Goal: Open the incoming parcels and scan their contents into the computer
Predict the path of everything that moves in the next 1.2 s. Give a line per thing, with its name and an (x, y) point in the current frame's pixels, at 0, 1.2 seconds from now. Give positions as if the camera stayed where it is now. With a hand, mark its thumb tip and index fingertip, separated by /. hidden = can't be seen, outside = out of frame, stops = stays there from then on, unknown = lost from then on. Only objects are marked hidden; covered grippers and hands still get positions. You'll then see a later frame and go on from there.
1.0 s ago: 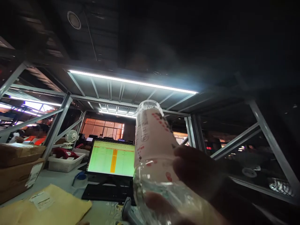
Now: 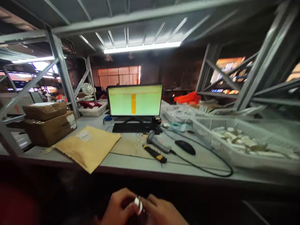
clear plastic water bottle: (143, 216) (147, 224)
left hand: (139, 206)/(137, 205) (135, 211)/(133, 201)

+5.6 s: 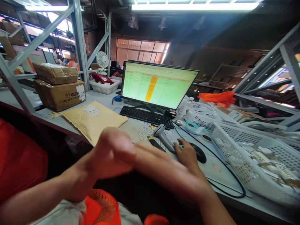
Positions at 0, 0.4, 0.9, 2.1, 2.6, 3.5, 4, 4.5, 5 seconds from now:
large yellow padded envelope: (94, 120) (94, 120) (102, 125) (115, 133) (113, 130) (117, 131) (117, 131) (124, 97) (120, 116)
gray handheld barcode scanner: (164, 137) (165, 137) (164, 136) (150, 115) (173, 134) (175, 138) (177, 141) stops
black and yellow utility knife: (157, 144) (157, 144) (157, 144) (157, 144) (157, 144) (157, 144) (157, 144) (170, 104) (182, 90)
left hand: (128, 165)/(144, 141) (110, 137)/(108, 127) (116, 141)/(117, 142) (143, 164)/(143, 151) (142, 163)/(143, 151) (140, 173)/(143, 155) (115, 147)/(121, 146) (114, 84)/(113, 90) (83, 85)/(89, 89)
right hand: (176, 142)/(176, 140) (170, 143)/(171, 139) (166, 143)/(168, 138) (147, 120)/(153, 125) (171, 128)/(176, 127) (156, 121)/(157, 119) (158, 147)/(158, 140) (164, 106)/(155, 94) (173, 95)/(170, 87)

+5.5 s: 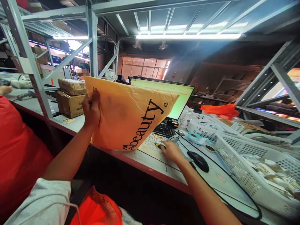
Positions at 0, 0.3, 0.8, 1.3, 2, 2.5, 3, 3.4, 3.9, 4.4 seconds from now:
large yellow padded envelope: (127, 114) (137, 119) (135, 155) (135, 166) (139, 170) (144, 166) (141, 166) (136, 161) (132, 172) (131, 179)
black and yellow utility knife: (162, 147) (168, 153) stops
bunch of white and yellow beauty pouches: hidden hidden hidden hidden hidden hidden hidden (146, 165) (141, 189) (133, 204)
left hand: (96, 91)/(101, 94) (95, 91)/(101, 98) (113, 116)/(107, 113) (136, 149)/(137, 146) (140, 148)/(141, 148) (148, 179)/(145, 177) (147, 170)/(145, 167) (150, 202)/(144, 196) (143, 191)/(143, 176) (133, 212)/(134, 192)
right hand: (163, 142)/(162, 139) (191, 94)/(181, 86) (137, 120)/(151, 129) (130, 134)/(139, 142) (138, 138)/(145, 146) (145, 136)/(149, 140) (144, 144)/(146, 142) (151, 136)/(152, 136) (139, 150)/(140, 151) (137, 160)/(136, 159)

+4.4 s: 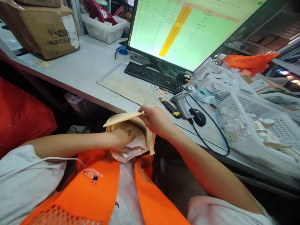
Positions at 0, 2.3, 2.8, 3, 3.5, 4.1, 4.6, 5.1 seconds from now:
large yellow padded envelope: (132, 133) hidden hidden outside stops
gray handheld barcode scanner: (181, 104) (181, 104) (181, 104) (183, 101) (188, 87) (143, 102) (128, 101) (181, 92)
bunch of white and yellow beauty pouches: (131, 148) (104, 85) (123, 72) (129, 92) (129, 97) (126, 95) (127, 94) (130, 97)
left hand: (131, 152)/(132, 139) (92, 71)/(92, 75) (134, 97)/(140, 85) (147, 117)/(149, 104) (154, 135)/(157, 118) (154, 133)/(156, 120) (155, 133)/(158, 117) (155, 133)/(158, 118)

